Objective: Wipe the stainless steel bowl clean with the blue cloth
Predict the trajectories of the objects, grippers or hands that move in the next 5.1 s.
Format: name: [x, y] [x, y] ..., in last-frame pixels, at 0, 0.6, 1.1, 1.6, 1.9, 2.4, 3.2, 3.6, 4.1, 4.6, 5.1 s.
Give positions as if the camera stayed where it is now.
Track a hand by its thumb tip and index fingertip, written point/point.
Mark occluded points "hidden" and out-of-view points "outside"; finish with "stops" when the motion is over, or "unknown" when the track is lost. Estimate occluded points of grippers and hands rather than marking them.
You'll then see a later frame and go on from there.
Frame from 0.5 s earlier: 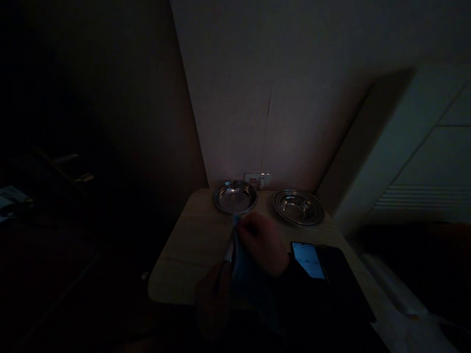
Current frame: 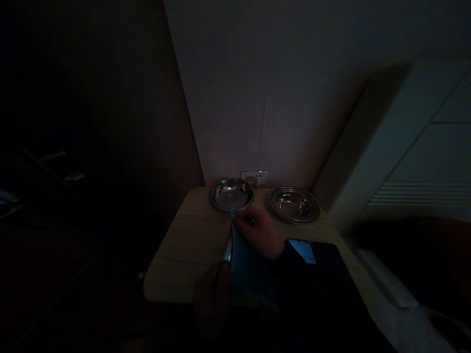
blue cloth: [247, 262] [245, 272] [247, 269] [253, 266] [257, 262] [257, 265] [245, 263] [235, 253] [237, 256] [244, 263] [239, 254]
left hand: [224, 262]/[232, 273] [222, 265]/[229, 278] [224, 268]/[231, 284] [215, 275]/[220, 277] [201, 276]/[201, 265] [209, 262]/[212, 260] [222, 259]/[229, 260] [221, 258]/[228, 261] [224, 262]/[231, 266] [222, 264]/[229, 272] [215, 266]/[224, 271]
right hand: [236, 229]/[234, 231] [235, 234]/[232, 235] [236, 236]/[233, 238] [243, 218]/[240, 220] [264, 224]/[262, 225] [261, 236]/[258, 235] [243, 244]/[234, 235] [234, 246]/[223, 238] [234, 244]/[224, 237] [241, 224]/[235, 222] [237, 264]/[226, 253]

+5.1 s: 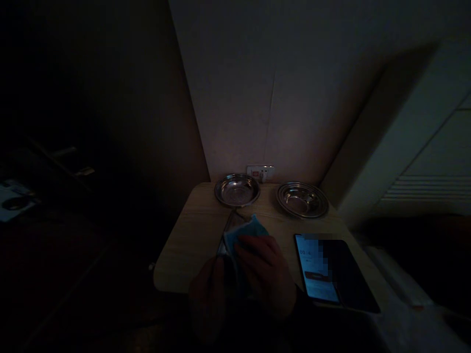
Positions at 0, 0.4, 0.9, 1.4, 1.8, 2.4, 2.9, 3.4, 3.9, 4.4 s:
stainless steel bowl: [233, 245] [234, 245] [234, 249] [227, 250] [234, 246] [232, 250] [232, 247] [224, 249] [229, 245] [232, 246]
blue cloth: [244, 247] [236, 247] [235, 249] [243, 258] [235, 247] [237, 254] [256, 252] [248, 260] [244, 258] [248, 259]
left hand: [220, 259]/[229, 263] [222, 258]/[230, 265] [223, 258]/[231, 263] [220, 260]/[227, 265] [222, 260]/[231, 267] [223, 259]/[232, 263] [212, 284]/[216, 273] [212, 254]/[216, 253] [224, 250]/[227, 261] [226, 255]/[230, 269]
right hand: [241, 257]/[231, 246] [233, 245]/[221, 239] [234, 235]/[223, 234] [233, 232]/[224, 235] [233, 236]/[222, 234] [234, 231]/[224, 228] [252, 214]/[245, 215] [248, 234]/[242, 230] [241, 238]/[236, 236] [243, 236]/[238, 236]

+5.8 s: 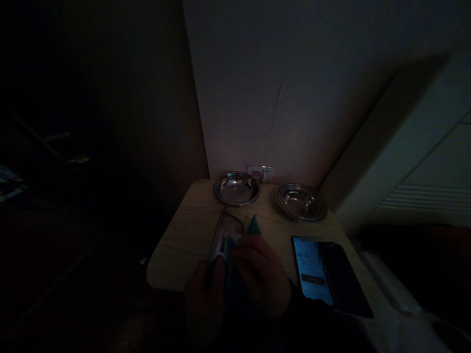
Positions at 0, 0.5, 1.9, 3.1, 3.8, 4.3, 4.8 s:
blue cloth: [240, 266] [242, 264] [246, 265] [257, 266] [247, 273] stops
left hand: [221, 256]/[223, 271] [220, 257]/[222, 271] [222, 255]/[224, 272] [217, 263]/[214, 255] [231, 249]/[235, 262] stops
right hand: [237, 243]/[231, 243] [240, 238]/[236, 240] [241, 242]/[238, 244] [261, 234]/[257, 231] [248, 244]/[247, 242] [246, 245]/[246, 241] [243, 245]/[245, 240]

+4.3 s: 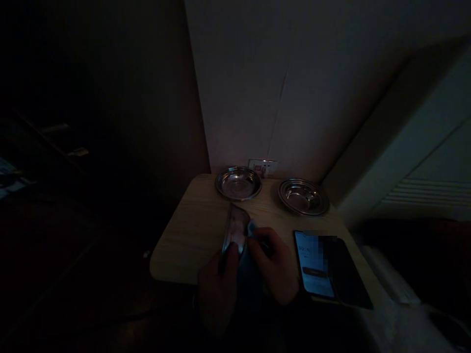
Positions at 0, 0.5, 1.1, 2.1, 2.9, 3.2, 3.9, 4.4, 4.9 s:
left hand: [233, 244]/[238, 254] [232, 245]/[237, 254] [232, 244]/[237, 253] [231, 244]/[235, 252] [230, 248]/[236, 258] [229, 247]/[234, 257] [232, 251]/[237, 262] stops

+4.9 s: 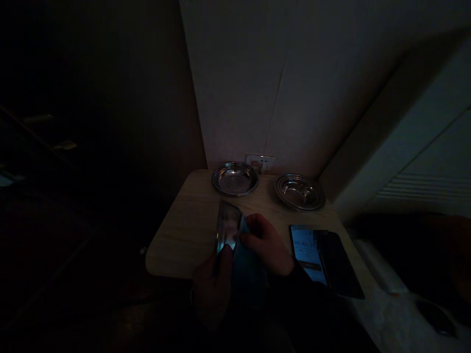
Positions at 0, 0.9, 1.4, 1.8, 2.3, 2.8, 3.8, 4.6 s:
blue cloth: [249, 266] [246, 262] [245, 263] [247, 263] [245, 263] [245, 263] [244, 265] [251, 250]
left hand: [228, 246]/[235, 257] [223, 245]/[235, 257] [228, 247]/[237, 265] [229, 247]/[235, 268] [228, 248]/[234, 269] [229, 248]/[233, 268] [227, 248]/[233, 268] [223, 255]/[230, 270]
right hand: [239, 235]/[246, 226] [233, 233]/[244, 222] [237, 239]/[234, 232] [239, 235]/[238, 230] [237, 235]/[238, 229] [238, 233]/[238, 228] [238, 233]/[238, 225] [254, 204]/[253, 203]

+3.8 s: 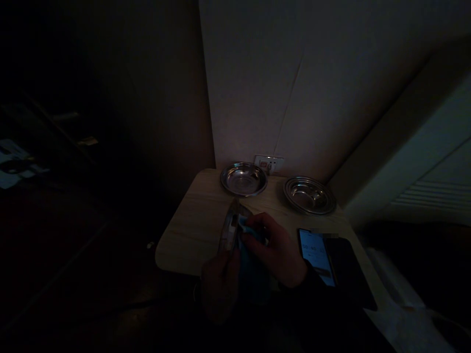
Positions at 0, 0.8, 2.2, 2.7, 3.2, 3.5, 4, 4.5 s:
blue cloth: [253, 265] [260, 251] [248, 250] [249, 255] [268, 249] [250, 251] [250, 254] [246, 250]
left hand: [236, 247]/[241, 267] [232, 254]/[238, 269] [223, 232]/[229, 242] [221, 235]/[228, 244] [222, 237]/[228, 248] [224, 237]/[229, 247] [226, 240]/[234, 251] [228, 238]/[234, 249]
right hand: [247, 232]/[247, 225] [264, 205]/[262, 203] [249, 237]/[239, 226] [247, 234]/[237, 226] [272, 208]/[267, 204] [253, 232]/[244, 222] [249, 229]/[239, 222] [241, 231]/[232, 225]

